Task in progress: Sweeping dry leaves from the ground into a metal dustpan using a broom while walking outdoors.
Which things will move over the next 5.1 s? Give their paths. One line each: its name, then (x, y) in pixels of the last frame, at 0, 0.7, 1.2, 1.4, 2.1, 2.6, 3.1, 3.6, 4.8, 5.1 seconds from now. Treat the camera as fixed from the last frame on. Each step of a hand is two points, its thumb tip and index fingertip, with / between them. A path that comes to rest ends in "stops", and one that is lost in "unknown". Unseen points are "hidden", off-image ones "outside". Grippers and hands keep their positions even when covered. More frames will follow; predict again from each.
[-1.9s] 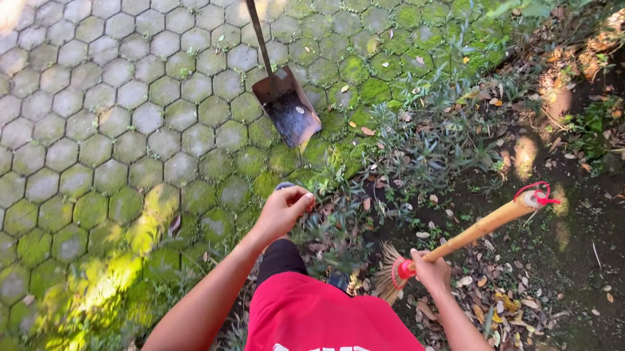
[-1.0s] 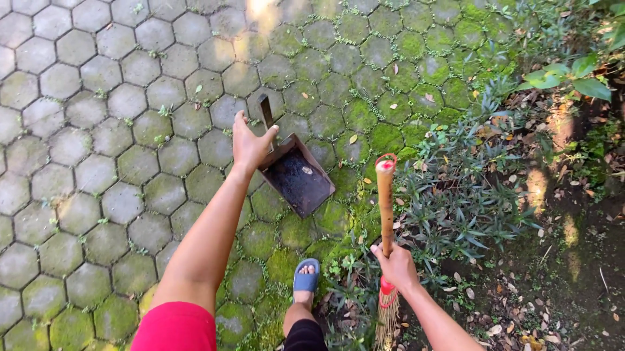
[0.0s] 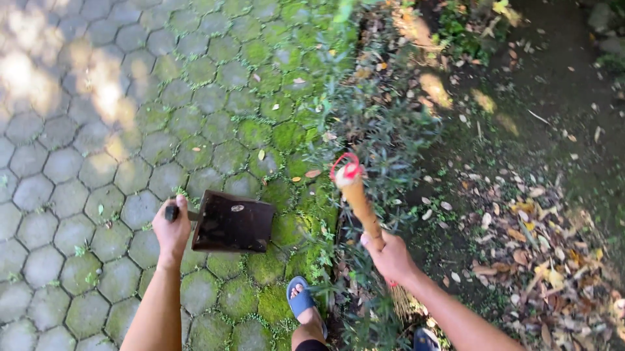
straw broom with bamboo handle and red collar: (383, 253) outside outside outside outside outside outside outside outside outside
long-handled dark metal dustpan: (230, 222) (390, 305) outside outside outside outside outside outside outside (552, 345)
left hand: (180, 197)/(185, 206) outside outside outside outside outside outside outside outside outside
right hand: (365, 247)/(366, 245) outside outside outside outside outside outside outside outside outside

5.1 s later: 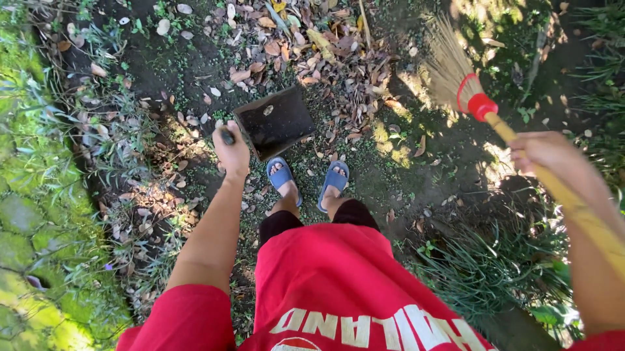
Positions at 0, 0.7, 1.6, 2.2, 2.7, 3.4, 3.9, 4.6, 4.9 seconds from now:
straw broom with bamboo handle and red collar: (482, 107) (393, 128) (403, 101) (357, 103) (336, 105) (391, 86) (350, 96) outside (248, 5)
long-handled dark metal dustpan: (272, 123) (275, 115) (264, 111) (258, 109) (258, 114) (259, 114) (254, 112) (243, 126) (252, 150)
pile of dry leaves: (322, 54) (322, 54) (322, 54) (293, 44) (287, 48) (270, 54) (257, 36) (249, 34) (249, 34)
left hand: (231, 122)/(233, 127) (223, 123)/(221, 131) (232, 122)/(226, 122) (229, 119)/(225, 118) (232, 122)/(229, 120) (223, 124)/(223, 121) (212, 119)/(217, 124) (207, 172)/(207, 174) (235, 200)/(237, 200)
right hand: (511, 150)/(509, 144) (409, 161)/(407, 154) (411, 112)/(415, 113) (373, 112)/(379, 121) (359, 114)/(363, 123) (403, 97)/(408, 110) (372, 111)/(380, 118) outside (274, 4)/outside

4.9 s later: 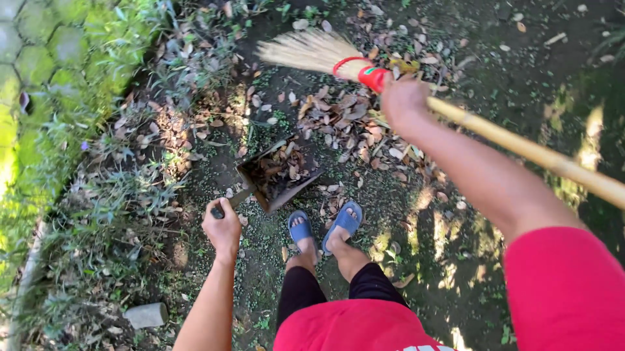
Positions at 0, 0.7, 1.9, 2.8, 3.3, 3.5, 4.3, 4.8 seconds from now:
straw broom with bamboo handle and red collar: (375, 79) (432, 153) (455, 158) (379, 161) (458, 139) (557, 86) (391, 160) (385, 159)
long-handled dark metal dustpan: (276, 175) (262, 178) (322, 141) (306, 144) stops
pile of dry leaves: (337, 127) (324, 143) (370, 125) (344, 121) (349, 123) (355, 122) (332, 136) (322, 137)
left hand: (225, 201)/(226, 202) (220, 201)/(222, 201) (285, 142)/(286, 144) (278, 143)/(280, 143) (272, 141)/(271, 139) (252, 147)/(255, 147) (268, 151)/(272, 150) (264, 152)/(268, 152)
right hand: (394, 97)/(394, 86) (448, 163)/(454, 171) (472, 183)/(470, 189) (393, 176)/(399, 178) (493, 166)/(493, 169) (577, 113)/(574, 127) (410, 180)/(414, 186) (408, 173)/(413, 179)

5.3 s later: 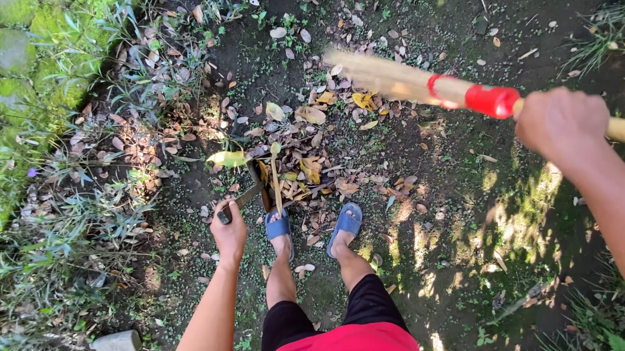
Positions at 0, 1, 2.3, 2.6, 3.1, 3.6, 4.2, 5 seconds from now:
straw broom with bamboo handle and red collar: (491, 101) (444, 126) (328, 95) (285, 102) (405, 128) (430, 99) (415, 150) (387, 214)
long-handled dark metal dustpan: (283, 177) (269, 178) (235, 195) (240, 190) (251, 183) (263, 181) (269, 179) (287, 187)
pile of dry leaves: (308, 156) (308, 156) (260, 181) (263, 174) (289, 171) (301, 165) (310, 166) (317, 179)
left hand: (232, 204)/(234, 202) (228, 210)/(231, 205) (220, 234)/(224, 231) (222, 227)/(225, 223) (219, 216)/(222, 211) (219, 217)/(224, 213) (234, 203)/(236, 199) (258, 204)/(257, 199)
right hand: (531, 114)/(543, 135) (480, 140)/(483, 134) (354, 98)/(371, 100) (314, 113)/(319, 118) (419, 136)/(430, 134) (462, 110)/(473, 124) (435, 170)/(440, 171) (406, 235)/(404, 228)

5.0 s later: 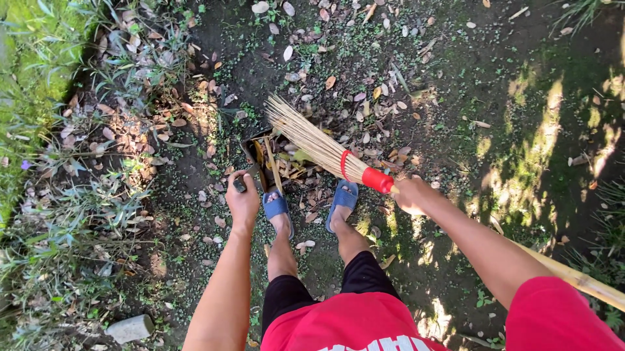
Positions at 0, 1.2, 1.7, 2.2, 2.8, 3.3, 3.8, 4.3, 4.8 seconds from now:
straw broom with bamboo handle and red collar: (378, 180) (375, 191) (466, 214) (458, 230) (366, 229) (348, 230) (363, 230) (399, 205) (365, 106)
long-handled dark metal dustpan: (277, 159) (283, 164) (290, 164) (285, 157) (276, 160) (276, 162) (266, 164) (246, 191) (237, 219)
pile of dry leaves: (308, 151) (314, 161) (320, 157) (320, 157) (303, 160) (297, 164) (284, 168) (269, 174) (253, 200)
left hand: (249, 176)/(249, 172) (256, 188)/(254, 182) (243, 188)/(245, 183) (225, 168)/(230, 161) (225, 170)/(229, 166) (226, 173)/(230, 167) (202, 172)/(207, 169) (180, 230)/(183, 226) (191, 274)/(190, 270)
right hand: (396, 199)/(395, 193) (394, 213)/(394, 210) (477, 246)/(479, 244) (456, 248)/(464, 258) (368, 251)/(372, 250) (351, 255)/(353, 253) (372, 262)/(377, 253) (414, 243)/(423, 228) (385, 124)/(390, 124)

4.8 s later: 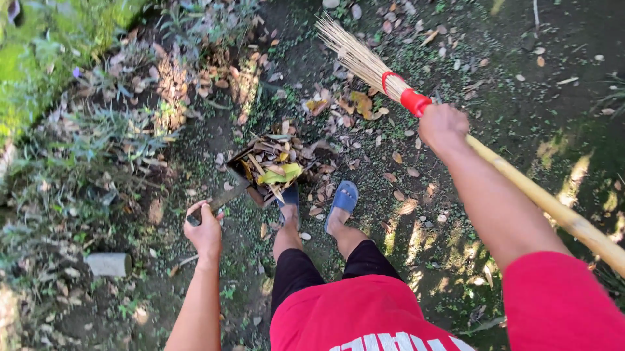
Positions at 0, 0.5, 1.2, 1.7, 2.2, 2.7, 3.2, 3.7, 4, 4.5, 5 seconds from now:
straw broom with bamboo handle and red collar: (416, 102) (344, 175) (402, 167) (326, 203) (345, 208) (428, 193) (319, 189) (309, 256) (339, 304) (287, 233) (260, 211)
long-handled dark metal dustpan: (263, 172) (261, 177) (251, 168) (252, 167) (253, 166) (264, 151) (247, 142) (257, 140) (268, 140) (286, 123) (280, 118)
pile of dry leaves: (277, 164) (277, 168) (270, 159) (270, 161) (270, 165) (288, 146) (263, 141) (279, 150) (279, 150) (298, 137) (291, 134)
left hand: (207, 207)/(206, 203) (221, 207)/(218, 203) (207, 199)/(208, 192) (216, 190)/(216, 182) (205, 186)/(208, 179) (205, 160)/(210, 156) (193, 135)/(200, 133) (203, 115)/(209, 116) (225, 100)/(231, 100) (243, 88)/(251, 89) (240, 91)/(245, 91)
right hand: (431, 123)/(433, 126) (363, 192)/(367, 191) (413, 195)/(422, 193) (335, 227)/(339, 226) (360, 234)/(366, 228) (434, 224)/(438, 221) (322, 210)/(324, 212) (297, 289)/(305, 284) (323, 326)/(325, 330) (275, 247)/(269, 255) (246, 230)/(245, 231)

